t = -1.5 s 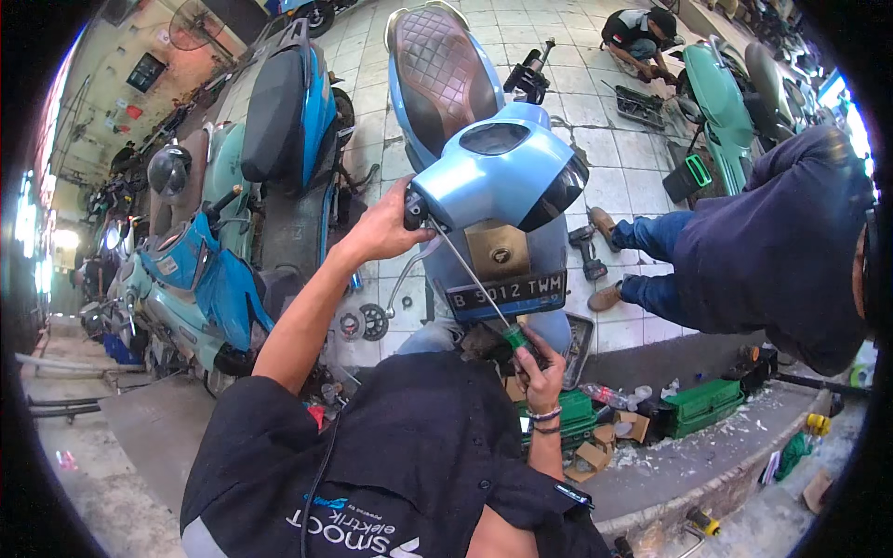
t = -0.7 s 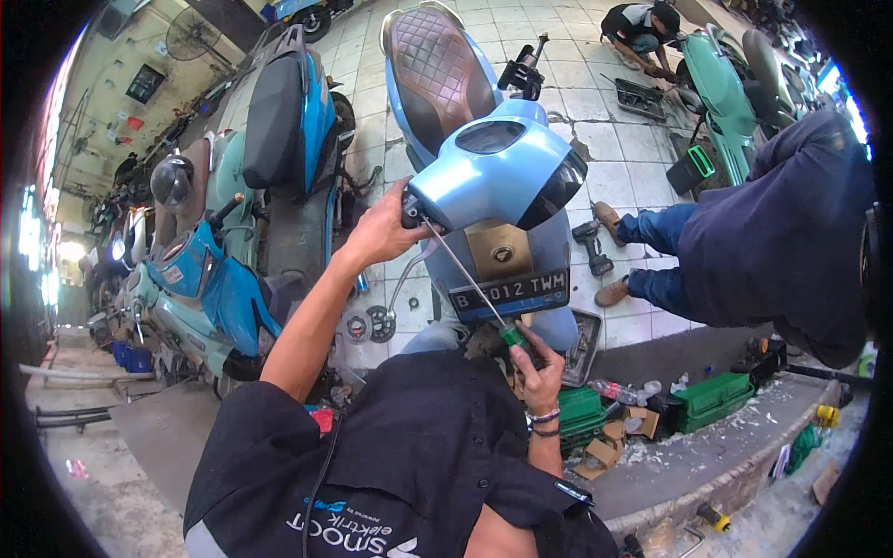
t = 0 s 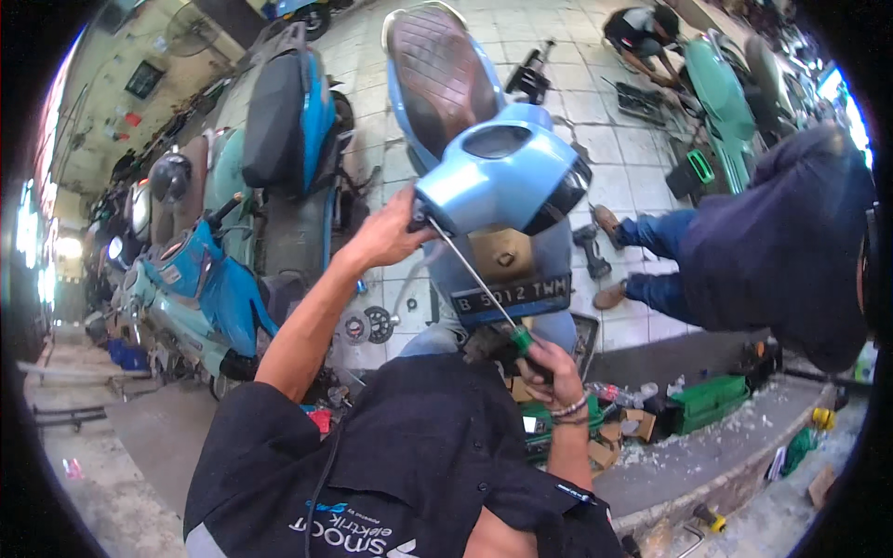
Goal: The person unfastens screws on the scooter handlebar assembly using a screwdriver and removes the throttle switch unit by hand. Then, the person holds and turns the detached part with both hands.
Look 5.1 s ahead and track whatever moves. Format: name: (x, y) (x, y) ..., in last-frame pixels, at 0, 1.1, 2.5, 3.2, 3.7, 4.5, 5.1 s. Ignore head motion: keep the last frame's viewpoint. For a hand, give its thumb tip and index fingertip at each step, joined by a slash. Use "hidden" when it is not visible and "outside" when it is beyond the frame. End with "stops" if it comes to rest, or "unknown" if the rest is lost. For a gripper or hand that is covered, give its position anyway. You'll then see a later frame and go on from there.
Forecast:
long green-handled screwdriver: (519, 336) (557, 330) (547, 320) (560, 317) (396, 305) (402, 263) (407, 229)
black throttle switch unit: (419, 213) (445, 216) (431, 209) (411, 194) (404, 204) (402, 196) (398, 199)
left hand: (437, 230)/(419, 181) (445, 231)/(424, 178) (445, 223)/(421, 169) (425, 203)/(426, 181) (420, 196)/(414, 193) (418, 178)/(411, 183) (388, 172)/(388, 174)
right hand: (536, 341)/(513, 334) (576, 343)/(582, 335) (554, 337)/(564, 325) (564, 341)/(577, 321) (412, 246)/(403, 244) (414, 215)/(411, 214) (413, 230)/(401, 215)

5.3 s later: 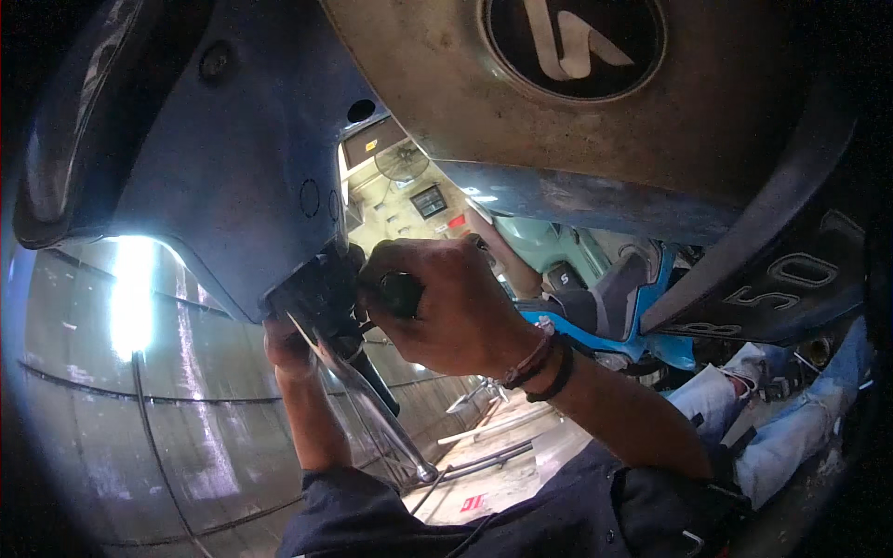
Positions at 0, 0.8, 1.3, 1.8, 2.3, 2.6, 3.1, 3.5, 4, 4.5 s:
long green-handled screwdriver: (399, 292) (410, 293) (409, 285) (396, 311) (384, 337) (397, 312) (580, 505) hidden hidden hidden
black throttle switch unit: (321, 290) (324, 284) (317, 292) (319, 300) (323, 311) (325, 311) (347, 290) (369, 259) (393, 224) (388, 238)
left hand: (251, 305)/(292, 258) (280, 301)/(328, 234) (263, 304)/(312, 254) (275, 310)/(311, 253) (271, 315)/(308, 258) (278, 310)/(320, 251) (314, 320)/(381, 246) (347, 299)/(396, 214) (401, 283)/(386, 176) (384, 296)/(387, 181)
right hand: (370, 292)/(375, 277) (377, 294)/(388, 290) (367, 302)/(375, 288) (380, 295)/(364, 272) (383, 304)/(361, 270) (370, 299)/(362, 272) (539, 429)/(546, 413) unknown

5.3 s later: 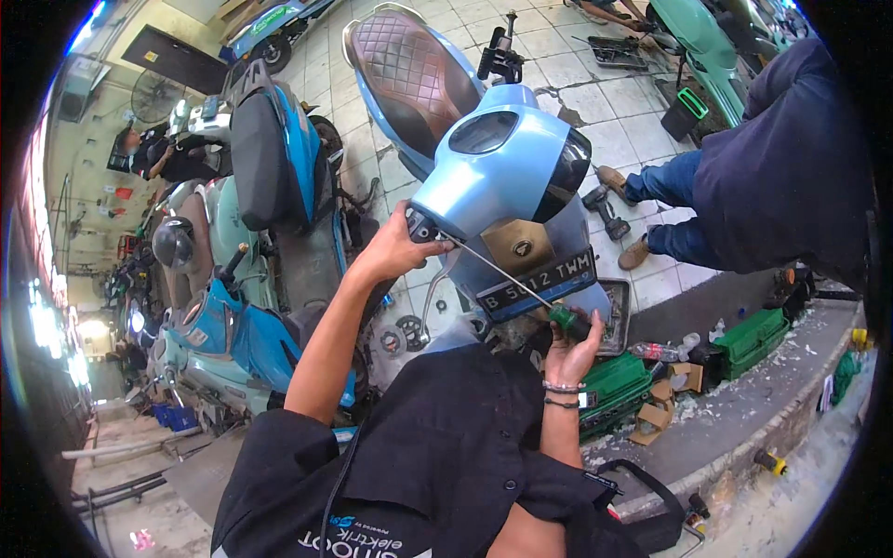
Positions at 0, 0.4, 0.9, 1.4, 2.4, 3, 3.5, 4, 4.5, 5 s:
long green-handled screwdriver: (558, 314) (554, 317) (553, 322) (552, 330) (556, 322) (557, 321) (562, 313) (570, 315) (585, 327) (604, 355)
black throttle switch unit: (421, 226) (422, 226) (421, 224) (422, 226) (422, 228) (417, 236) (415, 238) (415, 249) (421, 234) (428, 239)
left hand: (451, 246)/(419, 203) (448, 246)/(419, 208) (448, 238)/(415, 206) (448, 241)/(417, 213) (451, 241)/(425, 219) (426, 229)/(425, 231) (420, 208)/(429, 225) (424, 215)/(429, 224) (399, 205)/(410, 218) (375, 234)/(387, 233)
right hand: (601, 311)/(585, 305) (597, 315)/(582, 308) (596, 320)/(578, 313) (578, 338)/(579, 328) (577, 330)/(589, 313) (582, 325)/(581, 320) (590, 318)/(592, 310) (588, 315)/(590, 309) (619, 332)/(613, 326) (641, 358)/(626, 348)

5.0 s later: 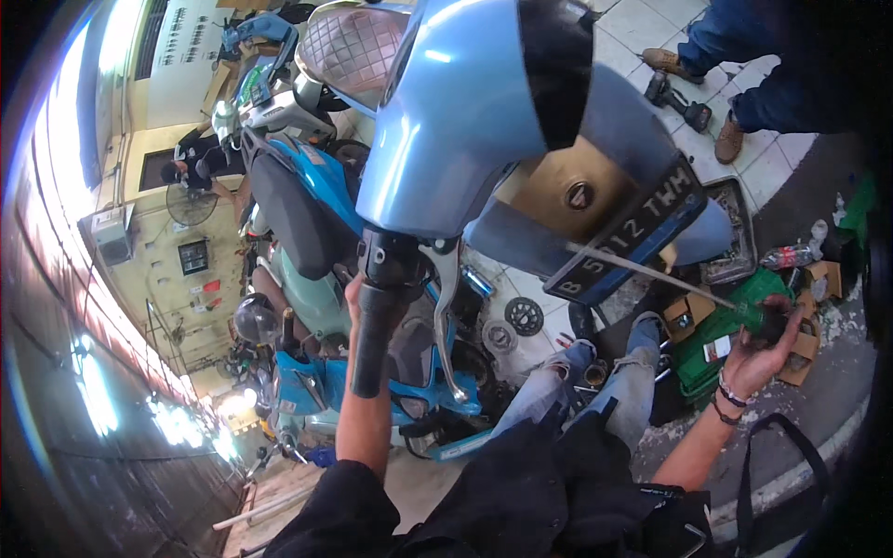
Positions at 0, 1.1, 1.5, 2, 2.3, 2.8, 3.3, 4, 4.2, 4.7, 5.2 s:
long green-handled screwdriver: (745, 314) (690, 218) (709, 192) (750, 224) (748, 263) (724, 279) (728, 260) (740, 258) (739, 263) (734, 268) (758, 263)
left hand: (379, 255)/(397, 246) (373, 256)/(363, 226) (391, 234)/(365, 233) (397, 241)/(377, 230) (395, 239)/(375, 225) (395, 237)/(377, 223) (393, 239)/(378, 228) (392, 236)/(377, 224) (391, 236)/(375, 224) (392, 234)/(375, 220) (392, 230)/(371, 215)
right hand: (794, 307)/(773, 295) (761, 243)/(720, 216) (764, 249)/(750, 199) (783, 308)/(773, 244) (761, 358)/(768, 286) (728, 377)/(752, 305) (749, 362)/(751, 286) (746, 350)/(787, 323) (745, 356)/(781, 329) (744, 353)/(769, 324) (760, 376)/(790, 298)

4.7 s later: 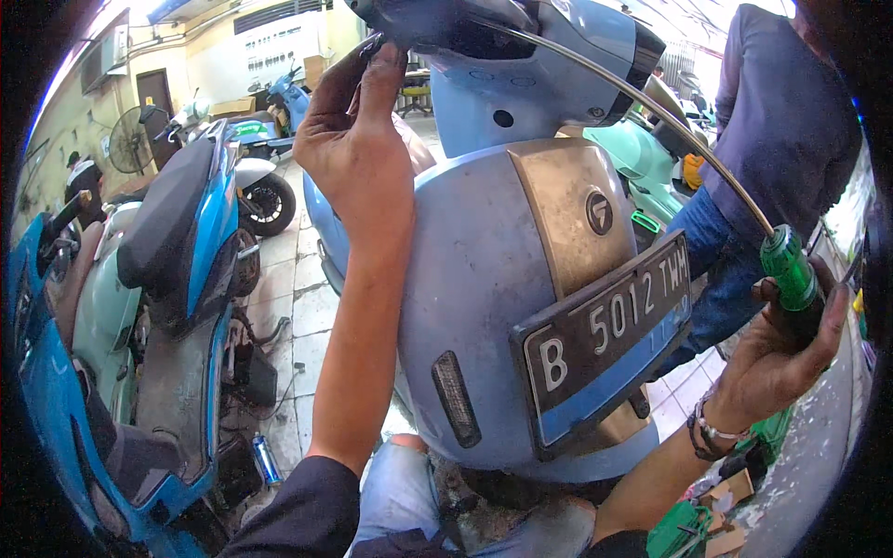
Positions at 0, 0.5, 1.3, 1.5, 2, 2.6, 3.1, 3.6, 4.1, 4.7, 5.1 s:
long green-handled screwdriver: (783, 254) (795, 240) (791, 240) (800, 239) (787, 241) (789, 245) (794, 244) (795, 248) (787, 244) (787, 253) (790, 251)
left hand: (385, 55)/(380, 43) (388, 55)/(379, 42) (388, 53)/(382, 41) (389, 52)/(385, 41) (386, 50)/(382, 38) (388, 48)/(385, 37) (412, 47)/(396, 42) stops
right hand: (836, 321)/(833, 261) (860, 300)/(827, 258) (831, 290)/(823, 250) (831, 312)/(835, 252) (833, 316)/(839, 249) (816, 307)/(824, 254) (836, 294)/(834, 242) (816, 300)/(833, 246) (826, 291)/(817, 244) (813, 299)/(833, 253) (810, 318)/(827, 255)

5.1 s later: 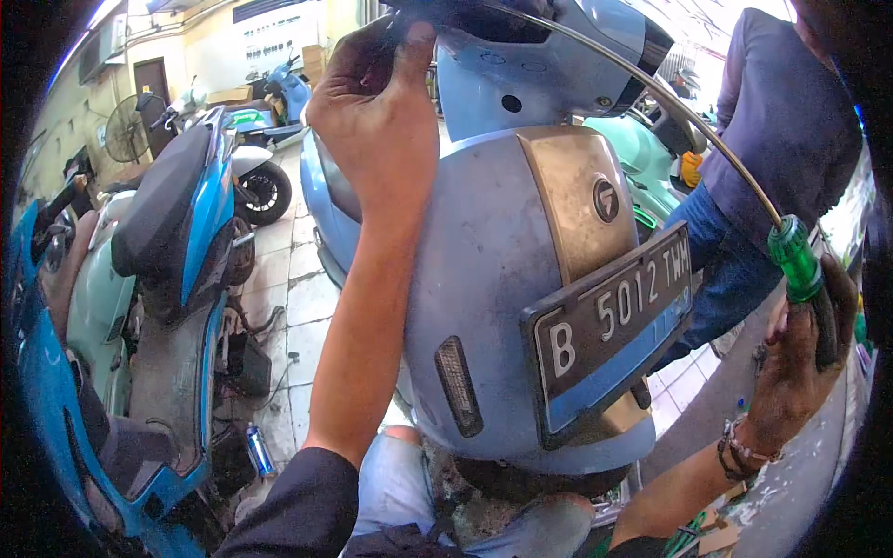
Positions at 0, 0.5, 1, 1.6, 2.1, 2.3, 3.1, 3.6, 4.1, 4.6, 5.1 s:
long green-handled screwdriver: (791, 246) (778, 252) (784, 244) hidden (497, 172) (505, 174) (520, 161) (492, 152) (505, 148) (508, 153) (525, 152)
black throttle switch unit: (430, 8) (428, 12) (432, 13) (452, 9) (455, 1) (458, 10) (481, 10) (469, 10) (476, 7) (491, 3) outside
left hand: (425, 29)/(404, 18) (421, 27)/(400, 19) (423, 26)/(404, 16) (424, 32)/(402, 13) (426, 17)/outside outside (416, 2)/outside (437, 17)/outside (428, 30)/outside (438, 8)/outside (429, 9)/outside
right hand: (811, 310)/(826, 252) (820, 289)/(812, 247) (810, 282)/(812, 244) unknown

